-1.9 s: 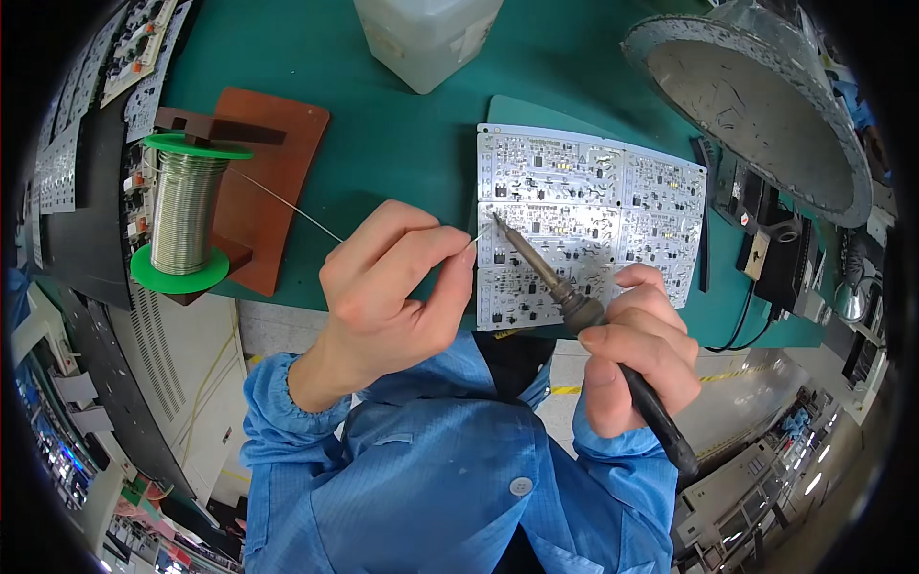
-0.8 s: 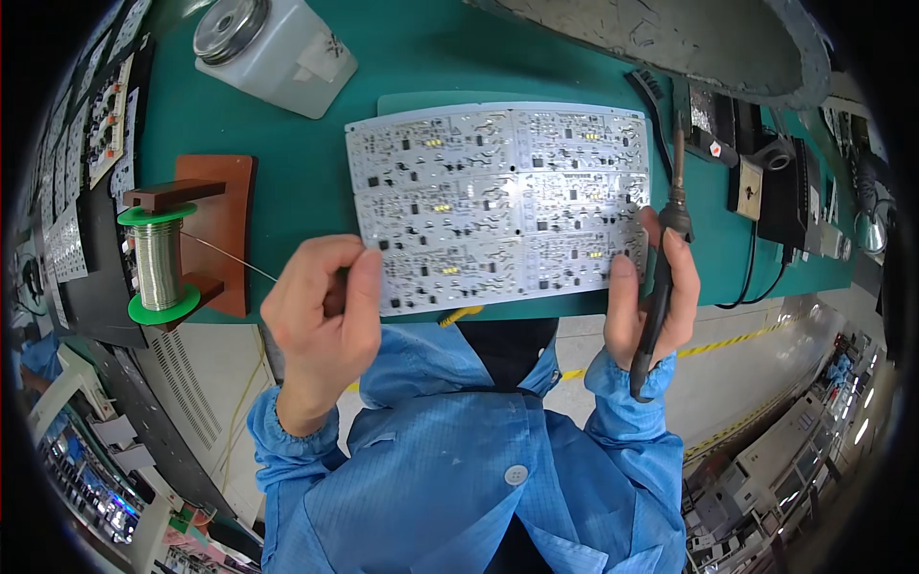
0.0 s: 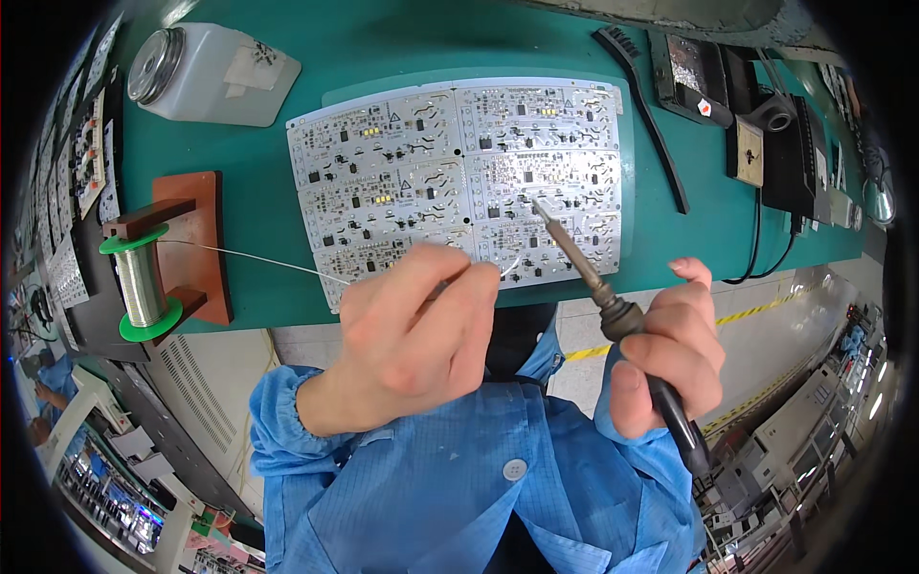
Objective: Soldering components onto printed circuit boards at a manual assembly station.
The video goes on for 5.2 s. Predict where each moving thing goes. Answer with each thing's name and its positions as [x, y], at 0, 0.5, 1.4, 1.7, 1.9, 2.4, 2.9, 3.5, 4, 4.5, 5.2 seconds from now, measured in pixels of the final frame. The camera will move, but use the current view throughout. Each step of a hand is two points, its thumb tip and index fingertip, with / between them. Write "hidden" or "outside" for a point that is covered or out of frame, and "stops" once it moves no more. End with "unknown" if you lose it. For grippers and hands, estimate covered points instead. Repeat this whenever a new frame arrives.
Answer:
soldering iron with black handle: [622, 319] [597, 323] [591, 331] [586, 330] [584, 327] [584, 327] [737, 215] [612, 262] [597, 261] [596, 263] [689, 202]
thin silver solder wire: [327, 276] [327, 269] [307, 283] [311, 279] [315, 276] [319, 272] [256, 253] [290, 192] [300, 191] [242, 209] hidden
left hand: [469, 283]/[484, 277] [462, 268]/[479, 262] [447, 280]/[457, 271] [452, 282]/[461, 268] [452, 275]/[464, 264] [458, 271]/[467, 266] [417, 250]/[423, 241] [458, 187]/[457, 192] [458, 187]/[467, 185] [399, 182]/[410, 177] [262, 112]/[274, 101]
right hand: [613, 362]/[625, 340] [588, 365]/[592, 345] [581, 373]/[588, 354] [589, 366]/[594, 346] [588, 362]/[594, 343] [589, 361]/[596, 345] [738, 263]/[746, 226] [605, 315]/[610, 287] [593, 324]/[592, 288] [592, 320]/[595, 285] [638, 228]/[682, 211]

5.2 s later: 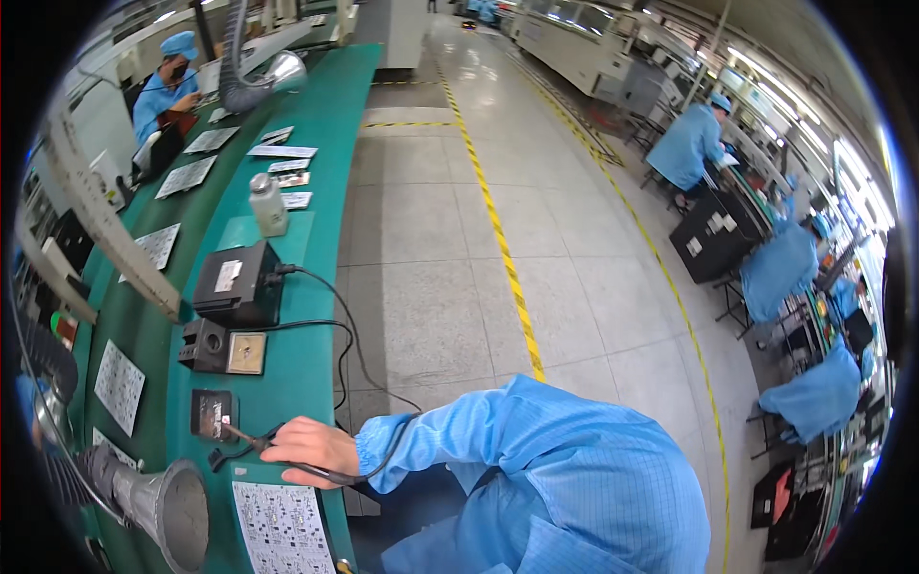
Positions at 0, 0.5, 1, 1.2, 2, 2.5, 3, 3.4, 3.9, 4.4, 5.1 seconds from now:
soldering iron with black handle: [267, 446] [263, 449] [260, 454] [261, 454] [272, 459] [239, 408] [276, 468] [268, 462] [286, 493] [291, 482] [278, 502]
left hand: outside outside outside outside outside outside outside outside [318, 560]/[307, 561] [311, 556]/[299, 553] [296, 568]/[283, 566]
right hand: [290, 474]/[271, 455] [289, 479]/[269, 460] [287, 483]/[267, 462] [287, 484]/[266, 462] [301, 483]/[275, 465] [273, 435]/[245, 404] [310, 484]/[278, 475] [304, 481]/[271, 466] [304, 507]/[293, 491] [302, 492]/[296, 477] [290, 514]/[287, 503]

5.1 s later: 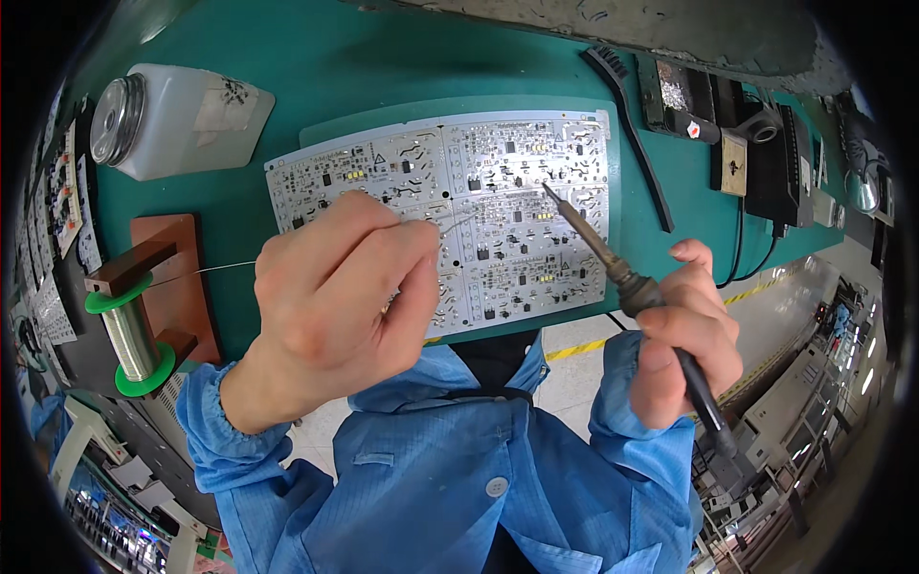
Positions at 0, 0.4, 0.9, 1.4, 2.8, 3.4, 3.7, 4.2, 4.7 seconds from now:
soldering iron with black handle: [640, 296] [670, 292] [625, 250] [725, 216] [692, 190] [693, 190] [702, 193] [709, 152] [707, 158]
thin silver solder wire: [250, 264] [253, 252] [233, 230] hidden [200, 341] [203, 341] [205, 335] [200, 337] [197, 335]
left hand: [410, 248]/[427, 239] [428, 247]/[447, 231] [408, 180]/[423, 174] [266, 234]/[274, 197] [254, 224]/[251, 189] [264, 220]/[258, 190] [270, 215]/[273, 183] [261, 220]/[267, 190] [258, 240]/[269, 191]
right hand: [640, 352]/[640, 318] [682, 345]/[683, 307] [621, 296]/[631, 271] [704, 276]/[734, 224] [649, 230]/[692, 193] [657, 228]/[696, 193] [681, 230]/[709, 195] [709, 184]/[714, 152] [703, 186]/[709, 152]

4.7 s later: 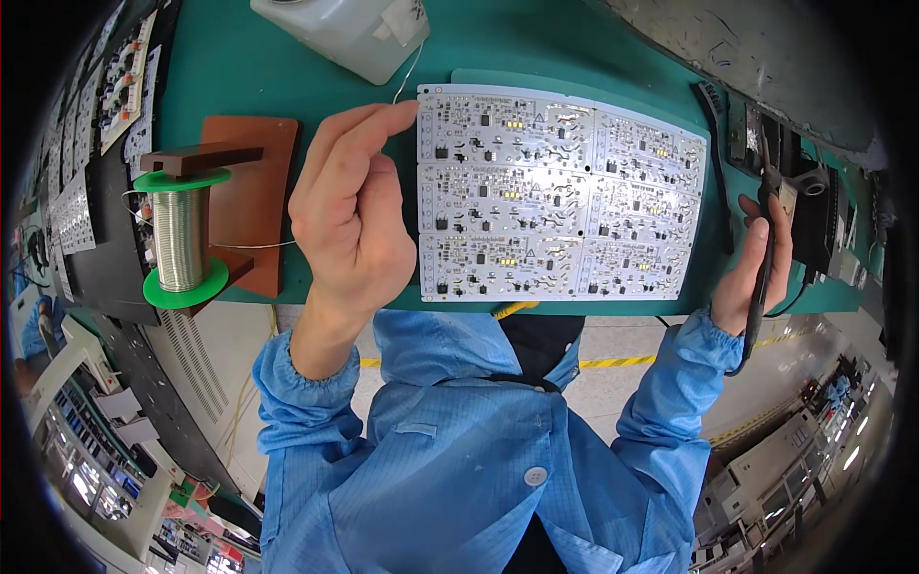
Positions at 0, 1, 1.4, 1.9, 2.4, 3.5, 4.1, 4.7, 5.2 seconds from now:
soldering iron with black handle: [768, 198] [752, 237] [775, 285] [763, 315] [769, 315] [776, 299] [774, 291] [819, 346] [765, 276]
white circuit board panel: [566, 198] [580, 207] [621, 310] [610, 337] [620, 339] [643, 314] [616, 294] [668, 245] [601, 230]
thin silver solder wire: [287, 243] [273, 289] stops
left hand: [371, 164]/[407, 115] [463, 215]/[421, 168] [449, 298]/[404, 295] [456, 287]/[446, 250] [554, 290]/[568, 207] [560, 270]/[620, 205] [517, 236]/[528, 132] [569, 257]/[544, 200] [412, 151]/[389, 130]
right hand: [763, 221]/[769, 194] [681, 252]/[751, 240] [708, 320]/[769, 286] [678, 330]/[728, 333] [696, 333]/[737, 333] [717, 314]/[752, 311] [692, 300]/[748, 308] [756, 316]/[815, 355] [712, 295]/[753, 279]

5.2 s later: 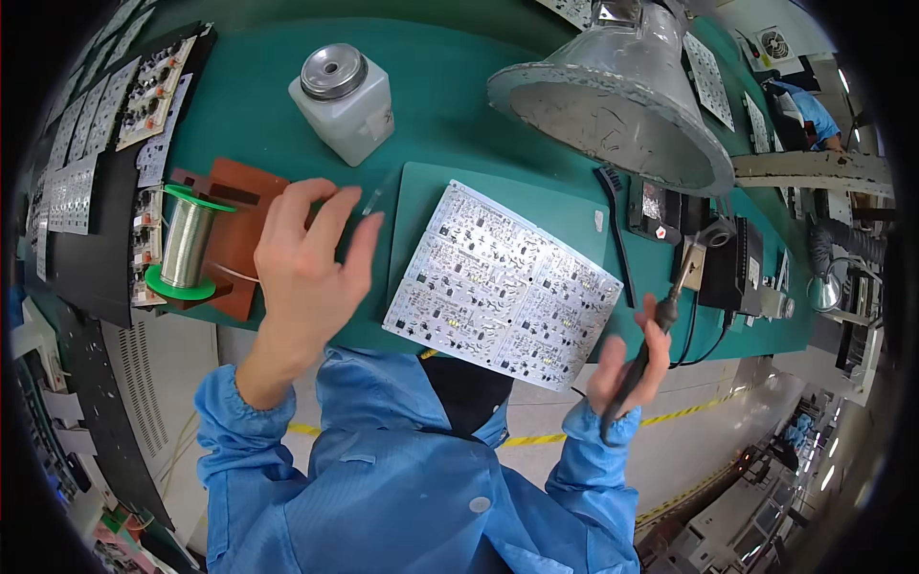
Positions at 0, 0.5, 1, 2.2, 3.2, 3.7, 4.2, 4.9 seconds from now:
soldering iron with black handle: [665, 314] [616, 265] [601, 239] [577, 232] stops
thin silver solder wire: [253, 280] [264, 285] [314, 234] [336, 235] [348, 239] stops
left hand: [369, 220]/[355, 201] [379, 217]/[372, 214] [451, 230]/[441, 233] [465, 233]/[454, 230] [455, 231]/[466, 219] [455, 232]/[469, 217] [459, 227]/[472, 221] [460, 233]/[476, 224]
right hand: [617, 339]/[652, 319] [632, 300]/[629, 264] [628, 263]/[617, 238] [612, 245]/[591, 229] stops

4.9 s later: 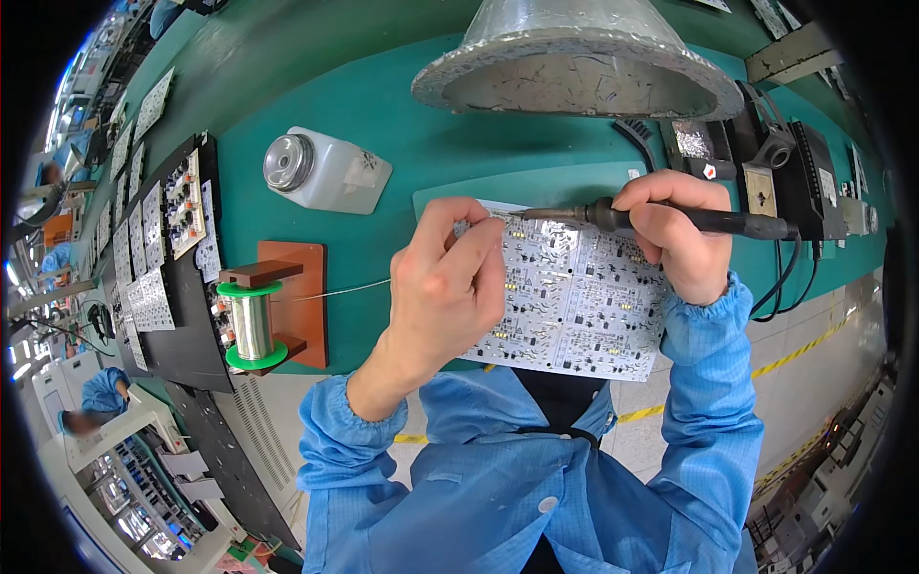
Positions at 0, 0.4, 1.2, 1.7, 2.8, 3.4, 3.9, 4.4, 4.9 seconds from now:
soldering iron with black handle: [606, 214] [610, 212] [624, 214] [668, 244] [642, 240] [639, 235] [636, 233] [669, 259] [703, 287]
white circuit board panel: [566, 291] [566, 291] [550, 283] [553, 279] [551, 280] [547, 280] [547, 280] [553, 285] [562, 293]
thin silver solder wire: [376, 284] [376, 282] [338, 330] stops
left hand: [488, 244]/[498, 231] [492, 239]/[496, 232] [493, 224]/[512, 218] [524, 225]/[535, 207] [531, 221]/[540, 192] [531, 222]/[544, 197] [531, 222]/[543, 194] [543, 233]/[551, 206] [557, 245]/[561, 215]
right hand: [641, 211]/[618, 205] [644, 210]/[621, 203] [600, 281]/[623, 232] [657, 310]/[669, 260] [676, 275]/[654, 239] [672, 276]/[653, 236] [672, 271]/[650, 230] [707, 297]/[689, 256] [732, 327]/[722, 295]

